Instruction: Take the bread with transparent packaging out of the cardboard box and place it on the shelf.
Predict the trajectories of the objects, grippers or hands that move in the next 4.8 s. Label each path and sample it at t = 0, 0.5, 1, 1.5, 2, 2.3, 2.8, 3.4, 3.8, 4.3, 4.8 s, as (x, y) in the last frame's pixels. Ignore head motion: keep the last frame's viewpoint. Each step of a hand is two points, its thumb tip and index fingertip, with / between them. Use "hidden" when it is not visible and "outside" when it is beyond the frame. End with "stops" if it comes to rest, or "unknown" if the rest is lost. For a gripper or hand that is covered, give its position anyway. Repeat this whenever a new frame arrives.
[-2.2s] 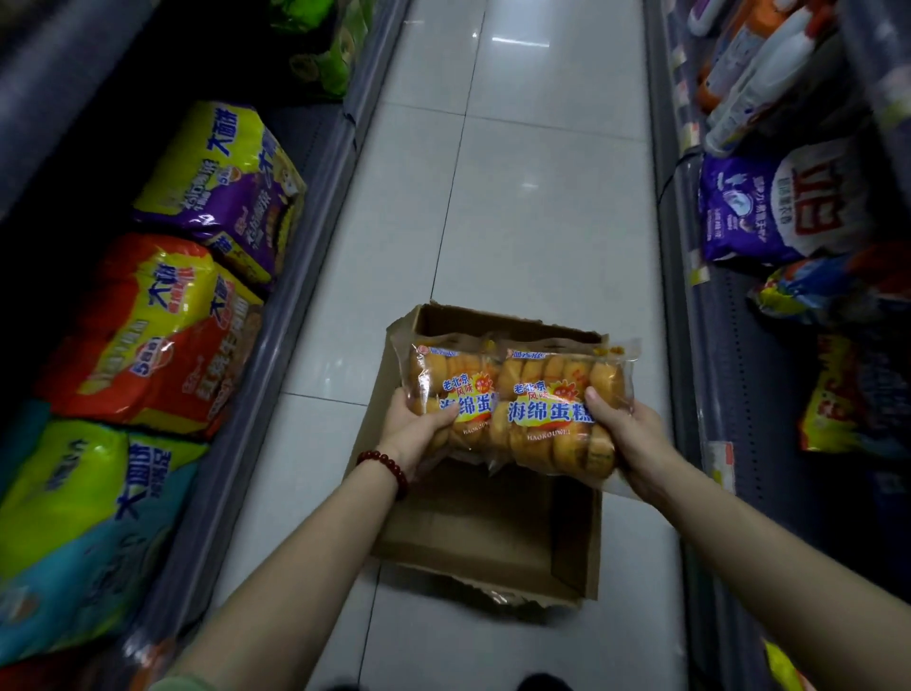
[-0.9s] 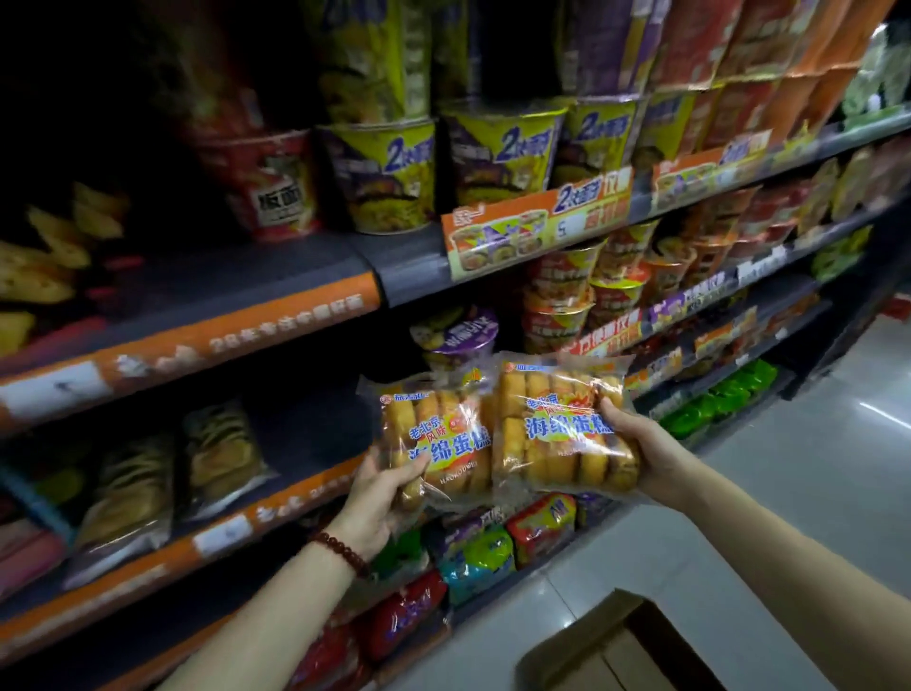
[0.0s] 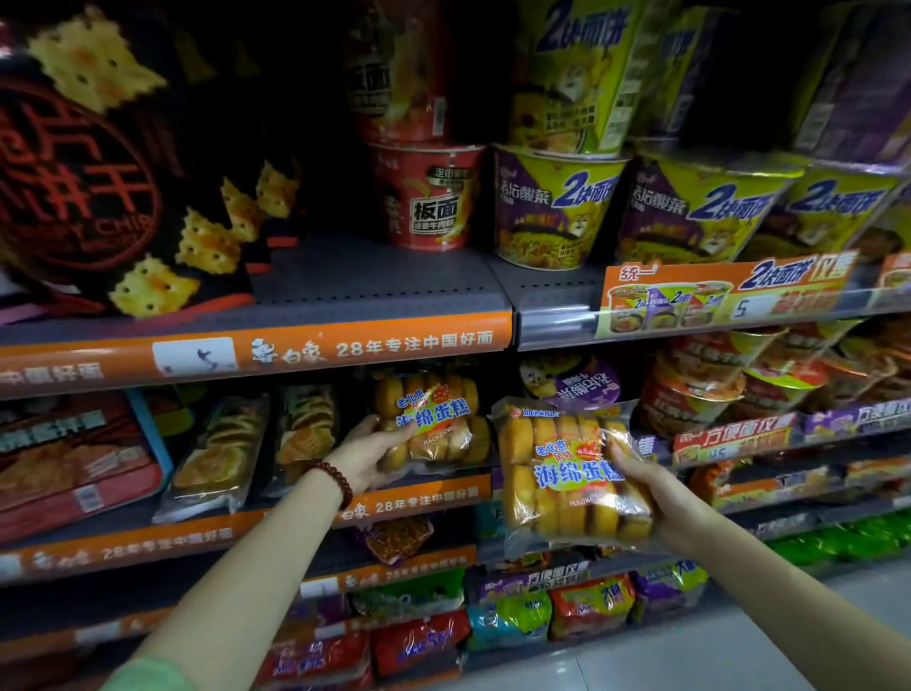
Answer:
clear pack of sponge cakes: (430, 419) (430, 418) (425, 419) (429, 424) (418, 422) (394, 425) hidden hidden hidden hidden hidden
clear pack of sponge cakes: (571, 474) (564, 478) (530, 490) (555, 491) (511, 479) (464, 476) (422, 419) (423, 426) (425, 414) (426, 410) (377, 426)
narrow clear pack of pastries: (216, 456) (216, 456) (216, 456) (216, 456) (216, 456) (216, 456) (216, 456) (216, 456) (216, 456) (216, 456) (220, 438)
narrow clear pack of pastries: (306, 435) (306, 435) (306, 435) (306, 435) (306, 435) (308, 433) (307, 430) (306, 432) (306, 433) (305, 432) (285, 440)
left hand: (419, 425)/(395, 416) (421, 431)/(386, 401) (422, 452)/(392, 401) (408, 474)/(402, 406) (386, 437)/(374, 389) (323, 468)/(309, 434) (318, 471)/(310, 431) (316, 473)/(311, 435) (316, 473)/(312, 436) (318, 472)/(311, 433) (255, 478)/(249, 424)
right hand: (611, 463)/(570, 452) (596, 461)/(563, 458) (563, 472)/(537, 463) (596, 483)/(559, 468) (548, 471)/(521, 457) (502, 461)/(487, 453) (453, 389)/(462, 399) (434, 491)/(482, 380) (450, 449)/(472, 380) (450, 448)/(475, 379) (308, 470)/(334, 408)

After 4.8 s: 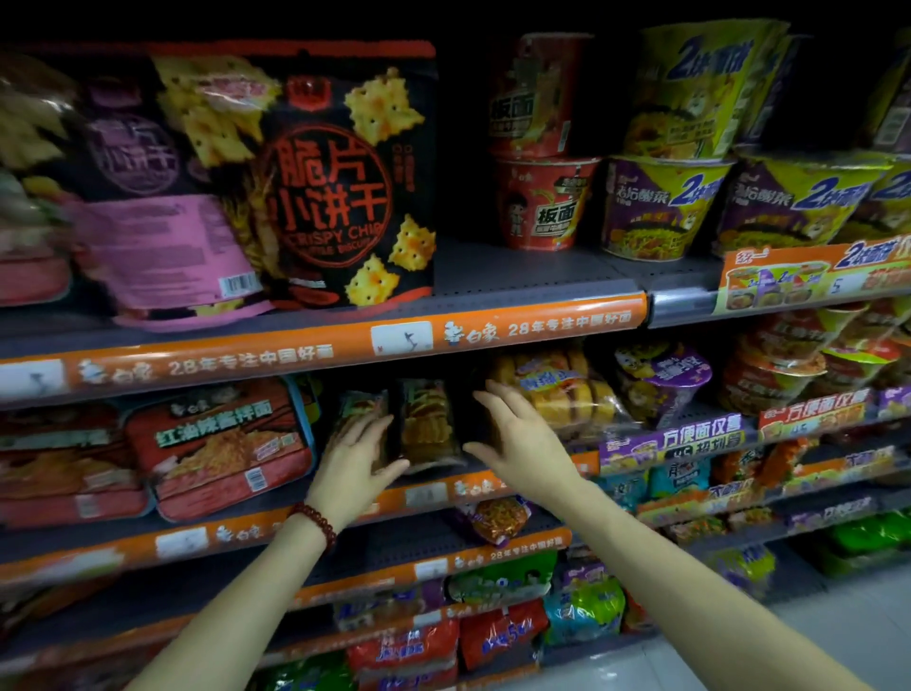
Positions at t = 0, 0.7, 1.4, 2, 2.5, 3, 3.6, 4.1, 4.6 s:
narrow clear pack of pastries: (359, 425) (367, 429) (393, 431) (393, 430) (389, 438) stops
narrow clear pack of pastries: (426, 422) (428, 416) (452, 422) (445, 417) (450, 430) stops
pink and black biscuit bag: (154, 199) (154, 199) (154, 199) (154, 199) (154, 199) (178, 213) (181, 209) (155, 199) (203, 221)
left hand: (407, 454)/(391, 409) (376, 468)/(368, 430) (396, 473)/(395, 439) (393, 453)/(391, 421) (263, 375)/(275, 346) (90, 229)/(19, 182) (147, 263)/(73, 223) (102, 239)/(32, 199) (104, 219)/(155, 235)
right hand: (466, 440)/(477, 388) (402, 444)/(418, 421) (431, 457)/(443, 427) (430, 439)/(433, 415) (365, 328)/(379, 313) (315, 240)/(438, 139) (320, 256)/(433, 171) stops

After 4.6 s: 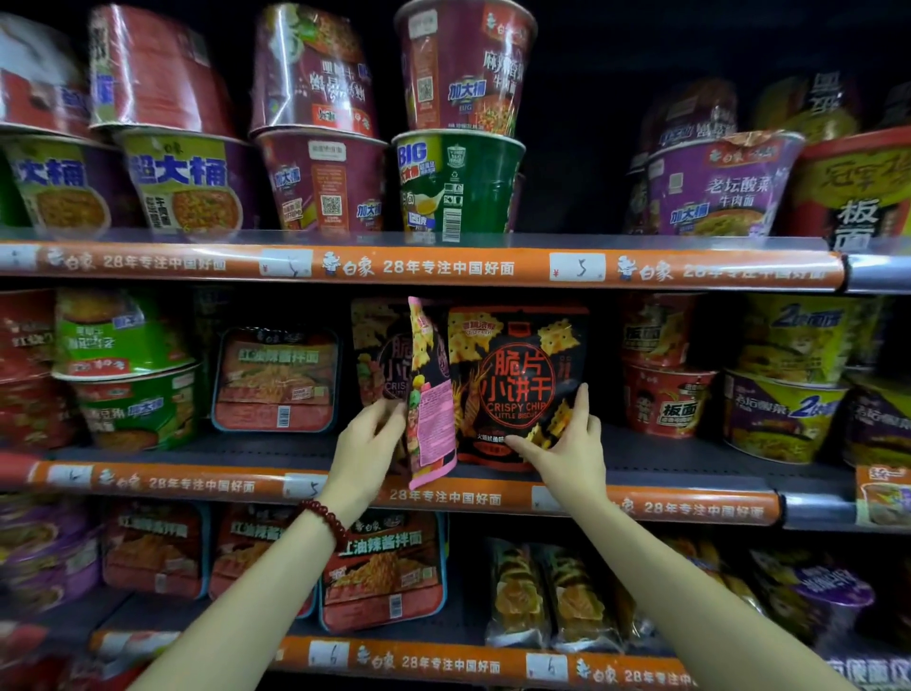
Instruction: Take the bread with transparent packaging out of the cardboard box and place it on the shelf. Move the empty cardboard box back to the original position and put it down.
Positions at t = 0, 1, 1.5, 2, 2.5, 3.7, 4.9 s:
pink and black biscuit bag: (427, 395) (449, 389) (408, 383) (387, 379) (393, 383) (402, 380) hidden
left hand: (404, 400)/(419, 408) (451, 387)/(409, 362) (419, 392)/(364, 372) (396, 384)/(324, 373) (396, 412)/(344, 375) (423, 444)/(412, 433) outside
right hand: (506, 433)/(586, 380) (509, 434)/(588, 379) (509, 435)/(586, 380) (508, 433)/(586, 379) (510, 435)/(582, 384) (548, 467)/(572, 436) outside

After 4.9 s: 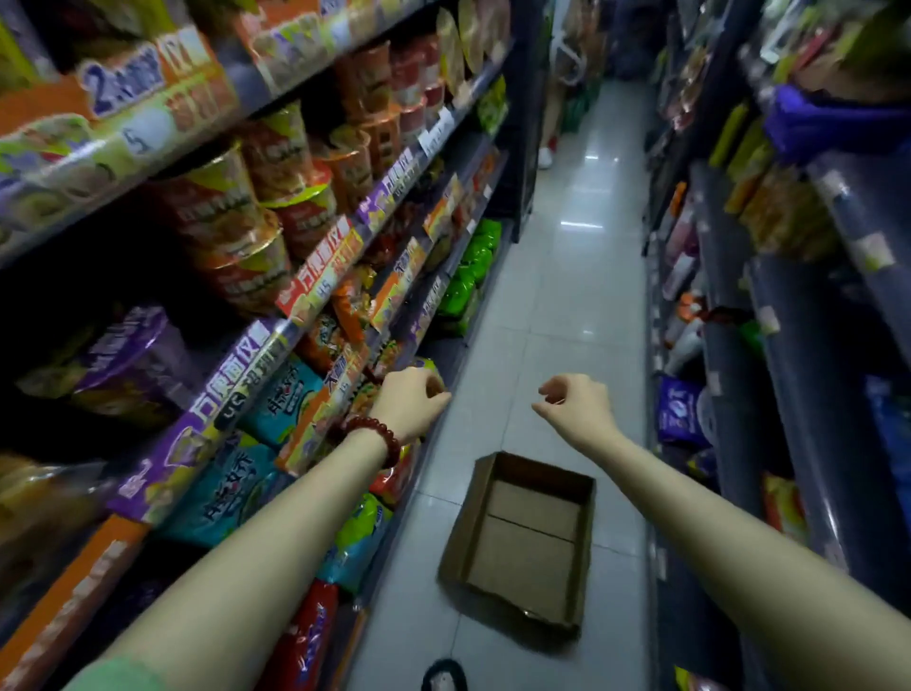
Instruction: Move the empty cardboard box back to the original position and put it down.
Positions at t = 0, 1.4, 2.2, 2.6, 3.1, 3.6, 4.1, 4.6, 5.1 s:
open cardboard box: (522, 541) (534, 534) (601, 452) (626, 475) outside outside outside hidden hidden
left hand: (448, 391)/(441, 393) (485, 515)/(483, 502) (525, 400)/(523, 388) (554, 388)/(553, 388) (632, 546)/(654, 546) outside unknown
right hand: (532, 401)/(539, 393) (586, 552)/(593, 552) (705, 521)/(729, 513) (731, 584)/(752, 574) outside outside unknown

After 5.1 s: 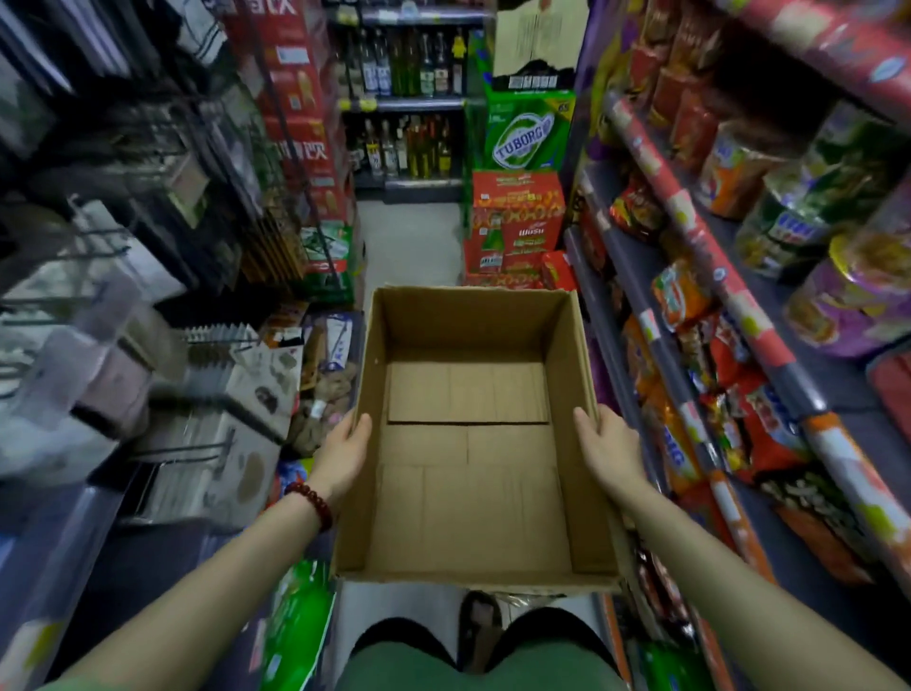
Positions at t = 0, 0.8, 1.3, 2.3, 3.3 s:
open cardboard box: (475, 437) (424, 226) (420, 162) (410, 209) (413, 282)
left hand: (368, 411)/(360, 404) (351, 205)/(347, 215) (358, 149)/(353, 162) (372, 201)/(365, 217) (382, 278)/(381, 281)
right hand: (581, 409)/(593, 411) (492, 199)/(501, 211) (471, 135)/(480, 147) (446, 193)/(449, 203) (444, 273)/(446, 279)

